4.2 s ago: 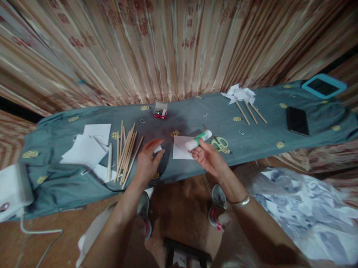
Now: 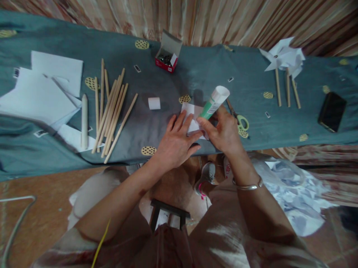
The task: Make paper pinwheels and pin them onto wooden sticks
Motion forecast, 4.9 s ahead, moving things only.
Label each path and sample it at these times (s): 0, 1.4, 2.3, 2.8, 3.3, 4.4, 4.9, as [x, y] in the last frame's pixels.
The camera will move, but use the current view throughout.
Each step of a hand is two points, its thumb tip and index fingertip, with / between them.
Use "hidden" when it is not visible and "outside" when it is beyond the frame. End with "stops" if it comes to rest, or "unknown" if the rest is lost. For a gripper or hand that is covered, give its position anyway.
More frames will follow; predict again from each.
green and white glue stick: [213, 105] [207, 104] [250, 107] [234, 114] [223, 117] [166, 103] [152, 104]
white glue stick cap: [154, 103] [154, 103] [154, 103] [177, 119] [191, 123] [144, 115] [132, 114]
left hand: [198, 146]/[202, 133] [198, 146]/[199, 135] [162, 114]/[164, 93] [182, 127]/[177, 114] [193, 132]/[188, 118] [160, 117]/[153, 107] [185, 138]/[187, 128]
right hand: [197, 118]/[204, 114] [192, 118]/[199, 116] [253, 103]/[241, 112] [239, 115]/[225, 117] [228, 122]/[221, 120] [207, 122]/[202, 120] [212, 134]/[203, 128]

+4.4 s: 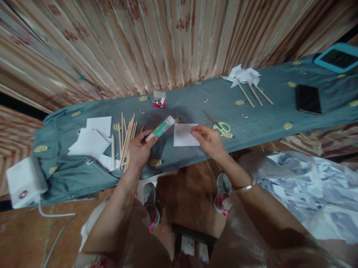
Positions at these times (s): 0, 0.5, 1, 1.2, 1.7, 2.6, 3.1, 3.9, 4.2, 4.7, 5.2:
green and white glue stick: [162, 127] [155, 130] stops
white glue stick cap: [149, 138] [142, 139] stops
white pinwheel paper: [186, 135] [186, 135] [187, 134] [189, 136] [190, 141] [191, 141] [191, 141] [190, 140] [190, 139] [193, 142] [190, 143]
left hand: [159, 136]/[155, 132] [180, 147]/[179, 140] [188, 145]/[188, 144] [189, 148]/[190, 147] [189, 154]/[191, 154] [190, 153]/[195, 151] [190, 153]/[196, 152] [190, 153]/[195, 151] [191, 154]/[194, 152] [189, 152]/[192, 151] [193, 156]/[192, 150]
right hand: [191, 133]/[190, 132] [201, 141]/[193, 138] [204, 144]/[194, 139] [202, 147]/[195, 141] [196, 149]/[194, 148] [196, 148]/[196, 147] [198, 147]/[194, 146] [199, 149]/[189, 146] [196, 150]/[189, 147] [207, 143]/[198, 133] [205, 146]/[196, 141]

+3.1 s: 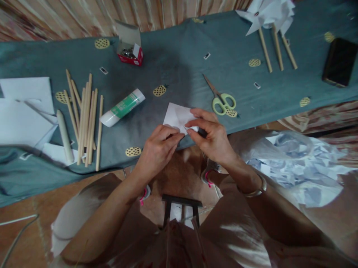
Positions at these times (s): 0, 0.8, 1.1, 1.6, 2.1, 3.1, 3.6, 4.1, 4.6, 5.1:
left hand: [179, 140]/[187, 138] [179, 140]/[185, 137] [180, 141]/[184, 138] [177, 138]/[182, 136] [182, 144]/[181, 136] [175, 146]/[180, 144] [176, 147]/[183, 141] [179, 149]/[184, 146] stops
right hand: [189, 131]/[184, 129] [191, 133]/[178, 130] [186, 135]/[177, 131] [202, 125]/[191, 111] [199, 130]/[188, 122] [192, 139]/[189, 139] [184, 135]/[181, 135] [183, 137]/[183, 133] [186, 136]/[185, 137] [186, 136]/[181, 137]

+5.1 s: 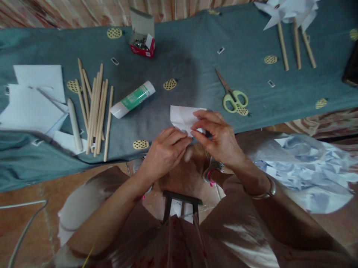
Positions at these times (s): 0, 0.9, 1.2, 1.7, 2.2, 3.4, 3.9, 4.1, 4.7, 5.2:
left hand: [187, 145]/[192, 142] [188, 143]/[190, 139] [185, 141]/[189, 137] [187, 140]/[187, 132] [187, 138]/[187, 135] [186, 144]/[194, 137] [187, 144]/[192, 139] stops
right hand: [195, 132]/[190, 132] [191, 136]/[181, 133] [204, 133]/[190, 126] [206, 131]/[192, 122] [203, 135]/[192, 127] [194, 128]/[191, 131] [193, 127]/[191, 129] [193, 128]/[191, 128] [193, 128]/[187, 126] [195, 132]/[187, 131]

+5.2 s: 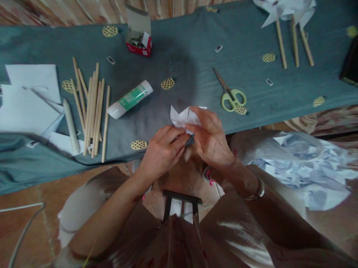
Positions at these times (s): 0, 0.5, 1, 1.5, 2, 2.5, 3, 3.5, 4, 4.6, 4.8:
left hand: [186, 142]/[190, 138] [179, 137]/[184, 134] [191, 141]/[192, 135] [183, 138]/[185, 136] [182, 144]/[185, 141] [185, 145]/[191, 139] [185, 144]/[191, 140] [186, 144]/[191, 141] [186, 144]/[192, 141] [185, 144]/[189, 140] [184, 144]/[187, 138]
right hand: [193, 131]/[185, 130] [203, 129]/[189, 121] [207, 127]/[195, 117] [208, 131]/[199, 126] [194, 135]/[192, 134] [192, 130]/[187, 130] [191, 131]/[189, 129] [191, 131]/[188, 128] [190, 132]/[183, 129] [194, 134]/[183, 130] [192, 133]/[181, 131]

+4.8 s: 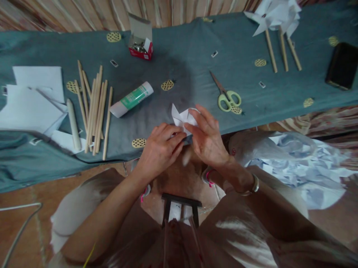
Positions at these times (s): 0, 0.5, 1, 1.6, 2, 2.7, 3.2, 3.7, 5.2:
white pinwheel paper: [184, 121] [182, 122] [180, 122] [165, 121] [169, 116] [174, 112] [173, 116] [163, 107] [130, 120]
left hand: [183, 142]/[186, 137] [166, 124]/[168, 119] [174, 121]/[175, 119] [171, 128]/[162, 116] [178, 125]/[165, 113] [183, 120]/[171, 111] [180, 120]/[171, 115] [171, 112]/[162, 105] [125, 124]/[131, 108]
right hand: [192, 132]/[180, 130] [190, 137]/[180, 129] [189, 130]/[178, 123] [184, 126]/[185, 101] [175, 123]/[181, 101] [177, 119]/[182, 101] [177, 120]/[182, 104] [166, 113]/[174, 97] [142, 53]/[143, 58]

